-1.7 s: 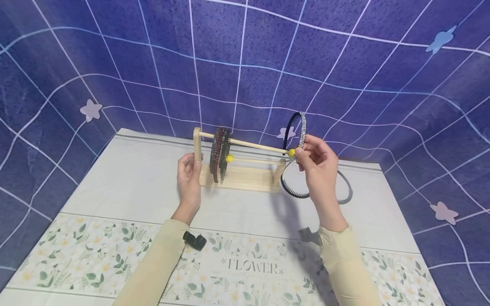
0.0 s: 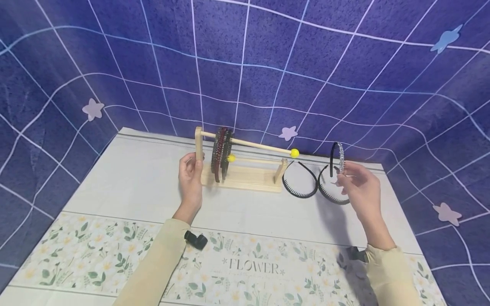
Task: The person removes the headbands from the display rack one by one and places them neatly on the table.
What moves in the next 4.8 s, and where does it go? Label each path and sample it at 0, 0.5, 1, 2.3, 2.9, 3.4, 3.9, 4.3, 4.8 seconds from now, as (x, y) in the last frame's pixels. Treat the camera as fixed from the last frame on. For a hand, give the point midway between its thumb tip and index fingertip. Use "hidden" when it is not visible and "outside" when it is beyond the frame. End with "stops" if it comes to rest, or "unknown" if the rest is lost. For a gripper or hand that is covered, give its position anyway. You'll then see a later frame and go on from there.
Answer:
silver rhinestone headband: (338, 162) (351, 167) (361, 172) (372, 190) stops
right hand: (335, 170) (350, 177) (362, 186) (375, 207) (381, 210) (381, 211) (380, 209) (381, 208) (384, 202)

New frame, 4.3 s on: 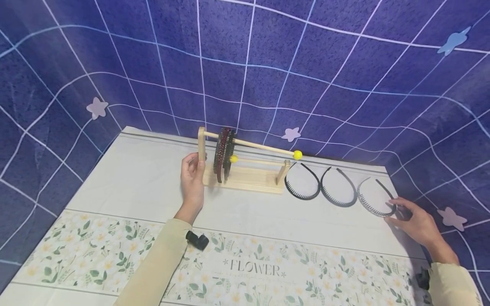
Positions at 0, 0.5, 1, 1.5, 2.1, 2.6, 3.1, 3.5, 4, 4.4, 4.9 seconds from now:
right hand: (384, 211) (387, 205) (389, 191) (370, 184) (340, 182) (316, 179) (292, 176) (274, 173) (255, 170) (244, 167) (229, 160)

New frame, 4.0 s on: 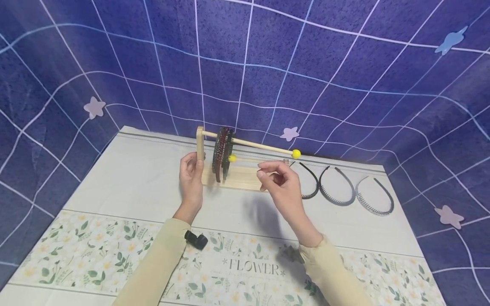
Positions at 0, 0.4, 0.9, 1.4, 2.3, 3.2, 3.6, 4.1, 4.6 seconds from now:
black toothed headband: (228, 154) (228, 154) (228, 154) (228, 152) (234, 148) (245, 142) (250, 138) (257, 134) (273, 134)
right hand: (254, 170) (242, 166) (228, 160) (220, 157) (225, 159) (235, 154) (241, 150) (250, 148) (265, 148)

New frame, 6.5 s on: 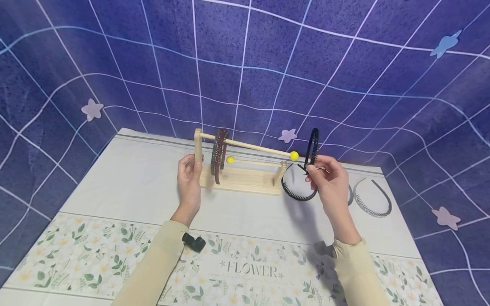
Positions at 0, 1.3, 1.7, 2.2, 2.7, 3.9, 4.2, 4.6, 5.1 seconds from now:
black toothed headband: (312, 153) (320, 183) (313, 196) (308, 208) (301, 224) stops
right hand: (304, 164) (325, 197) (322, 216) (318, 228) (313, 241) (311, 237) (309, 222) (294, 213) (278, 198)

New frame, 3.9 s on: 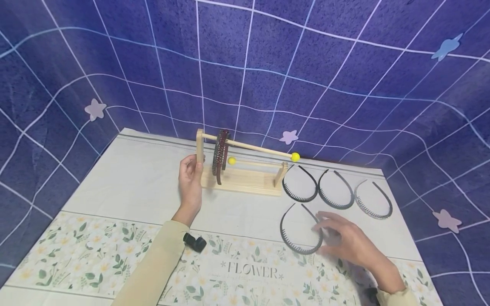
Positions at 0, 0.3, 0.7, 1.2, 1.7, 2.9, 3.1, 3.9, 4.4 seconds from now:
right hand: (311, 239) (310, 223) (295, 214) (279, 199) (255, 188) (219, 160) (217, 159) (215, 160) (221, 158)

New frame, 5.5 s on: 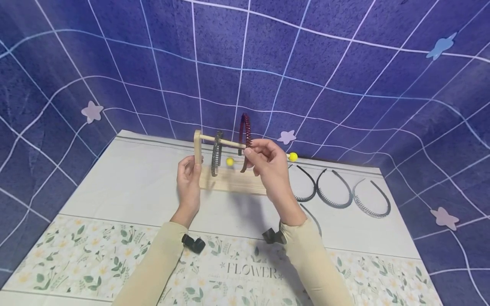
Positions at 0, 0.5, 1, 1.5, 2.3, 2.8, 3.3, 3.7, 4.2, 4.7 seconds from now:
dark red headband: (246, 142) (260, 137) (276, 137) (293, 140) (308, 147) (317, 158) (328, 169) (334, 179) (340, 194) (345, 206)
right hand: (242, 148) (261, 145) (279, 147) (297, 151) (311, 159) (321, 172) (334, 181) (342, 194) (347, 217) (355, 231)

